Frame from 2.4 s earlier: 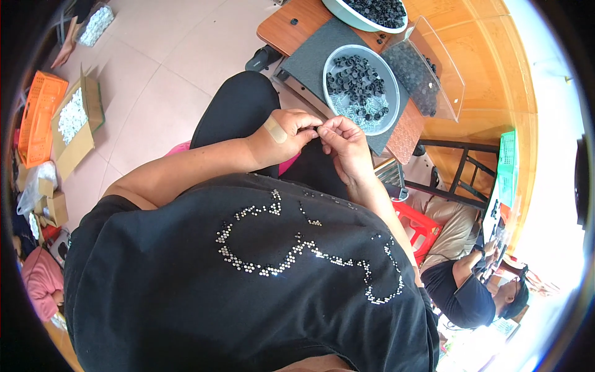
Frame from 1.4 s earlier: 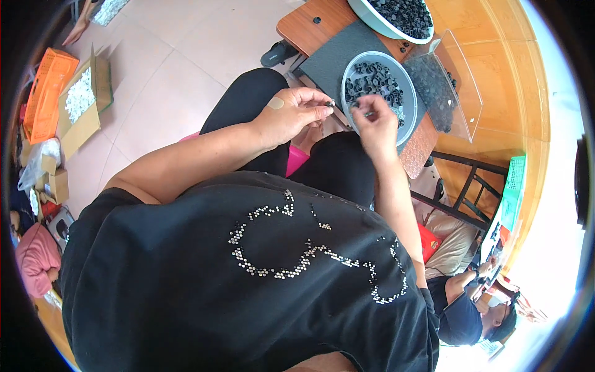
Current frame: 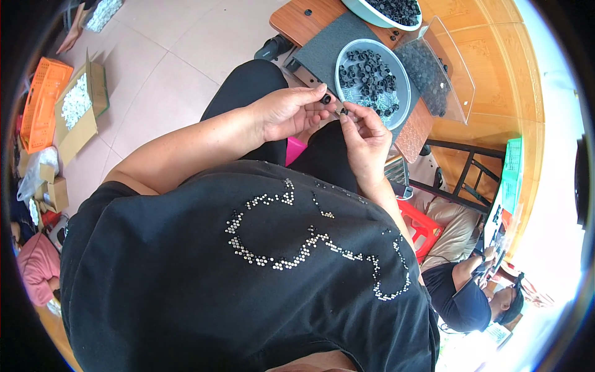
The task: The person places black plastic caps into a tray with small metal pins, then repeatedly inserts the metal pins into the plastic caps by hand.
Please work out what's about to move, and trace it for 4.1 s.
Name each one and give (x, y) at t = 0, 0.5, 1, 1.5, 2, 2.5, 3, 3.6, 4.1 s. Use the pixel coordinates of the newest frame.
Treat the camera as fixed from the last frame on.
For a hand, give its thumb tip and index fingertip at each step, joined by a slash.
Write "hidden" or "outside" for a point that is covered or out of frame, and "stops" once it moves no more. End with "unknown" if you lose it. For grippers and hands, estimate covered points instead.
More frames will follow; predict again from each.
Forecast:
black plastic cap: (325, 99) (331, 107) (334, 108) (337, 108) (339, 108) (341, 109) (335, 110) (338, 111) (342, 112)
left hand: (324, 83)/(334, 95) (329, 90)/(340, 102) (331, 96)/(341, 102) (331, 99)/(339, 98) (333, 101)/(341, 97) (338, 109)/(347, 104) (333, 107)/(342, 104) (338, 104)/(349, 91) (336, 99)/(345, 104)
right hand: (345, 115)/(348, 104) (340, 114)/(344, 106) (341, 116)/(344, 105) (342, 117)/(349, 111) (343, 116)/(350, 109) (344, 116)/(349, 108) (335, 115)/(333, 107) (348, 109)/(345, 104) (345, 119)/(354, 102)

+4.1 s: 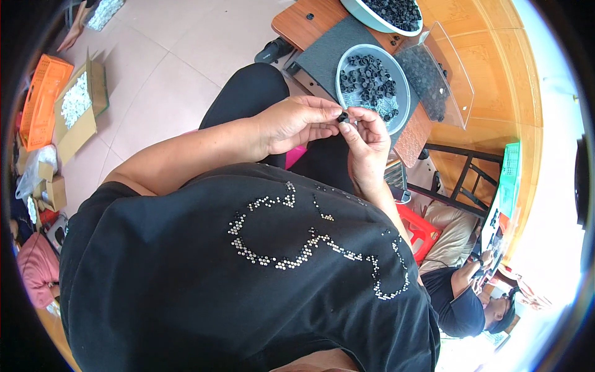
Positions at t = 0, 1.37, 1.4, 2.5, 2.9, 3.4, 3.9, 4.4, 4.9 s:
black plastic cap: (342, 117) (336, 127) (335, 127) (342, 123) (345, 124) (344, 124) (347, 122) (338, 122) (336, 119)
left hand: (337, 104)/(345, 109) (341, 117)/(349, 123) (341, 116)/(348, 122) (337, 111)/(351, 116) (339, 113)/(353, 118) (341, 114)/(350, 117) (345, 119)/(354, 120) (337, 117)/(343, 123) (333, 116)/(346, 117)
right hand: (345, 124)/(354, 107) (335, 131)/(346, 128) (334, 131)/(345, 128) (345, 128)/(355, 125) (347, 129)/(357, 126) (350, 132)/(355, 126) (351, 131)/(362, 117) (339, 127)/(344, 112) (337, 124)/(343, 109)

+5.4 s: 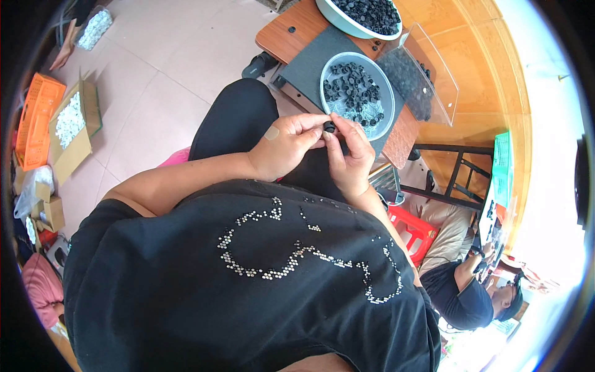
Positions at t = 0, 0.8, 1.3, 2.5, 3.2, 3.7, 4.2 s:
small black plastic insert: hidden (373, 101) (357, 119) (308, 117) (316, 124) (317, 130) hidden
left hand: (322, 127)/(337, 120) (303, 128)/(310, 122) (304, 123)/(309, 120) (305, 111)/(311, 112) (316, 128)/(321, 121) stops
right hand: (330, 130)/(336, 115) (375, 100)/(376, 95) (347, 112)/(348, 108) (346, 101)/(344, 97) (329, 120)/(331, 119) (323, 125)/(327, 128) (323, 128)/(325, 125)

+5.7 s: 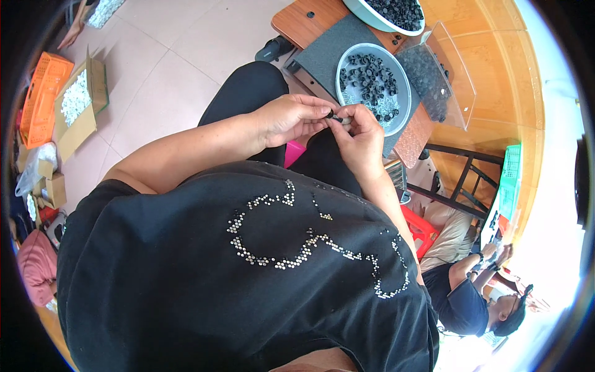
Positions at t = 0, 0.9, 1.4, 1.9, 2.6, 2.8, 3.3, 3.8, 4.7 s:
black plastic cap: (330, 113) (333, 113) (335, 115) (338, 114) (341, 112) (341, 111) (354, 116) (340, 122) (329, 125)
left hand: (328, 104)/(336, 107) (329, 106)/(340, 105) (330, 107)/(341, 106) (332, 106)/(344, 104) (337, 110)/(348, 104) (339, 112)/(350, 102) (347, 115)/(359, 110) (335, 127)/(348, 117) (324, 129)/(339, 118)
right hand: (334, 120)/(338, 108) (345, 123)/(348, 113) (342, 122)/(345, 114) (341, 122)/(347, 116) (345, 119)/(348, 117) (348, 117)/(350, 116) (356, 119)/(355, 111) (345, 126)/(345, 117) (330, 130)/(336, 124)

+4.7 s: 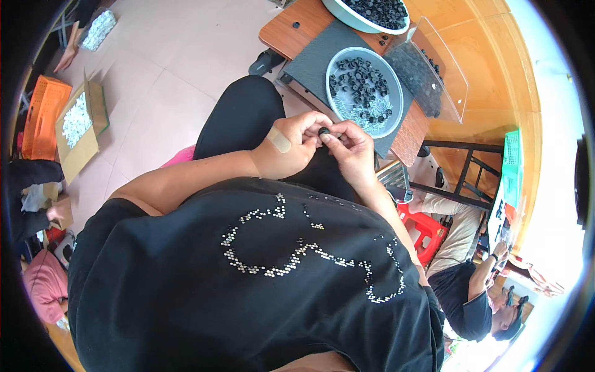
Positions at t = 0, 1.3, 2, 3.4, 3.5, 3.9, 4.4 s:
left hand: (318, 136)/(332, 124) (306, 122)/(318, 118) (307, 123)/(315, 119) (314, 122)/(324, 124) (314, 119)/(326, 123) (315, 114)/(325, 116) (314, 116)/(325, 115)
right hand: (325, 136)/(330, 131) (373, 94)/(375, 90) (357, 98)/(357, 91) (337, 107)/(337, 105) (324, 115)/(325, 112) (342, 111)/(342, 110) (331, 125)/(330, 123)

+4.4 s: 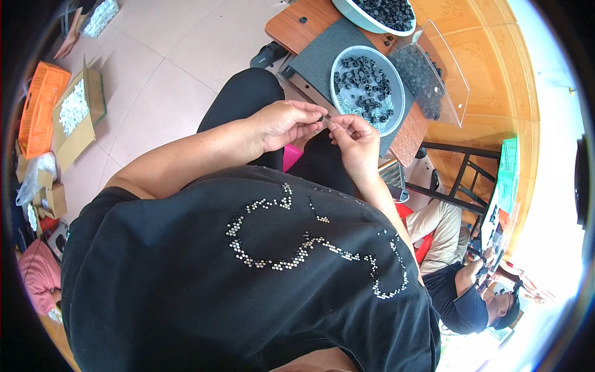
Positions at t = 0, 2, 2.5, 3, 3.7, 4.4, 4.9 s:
black plastic cap: hidden hidden (350, 86) (364, 100) (322, 114) stops
small black plastic insert: (322, 118) hidden hidden hidden (334, 124) (338, 122) (332, 121)
right hand: (333, 121)/(332, 119) (354, 90)/(355, 82) (351, 86)/(355, 79) (363, 102)/(368, 98) (333, 126)/(342, 123) (339, 124)/(342, 115) (337, 124)/(339, 115)

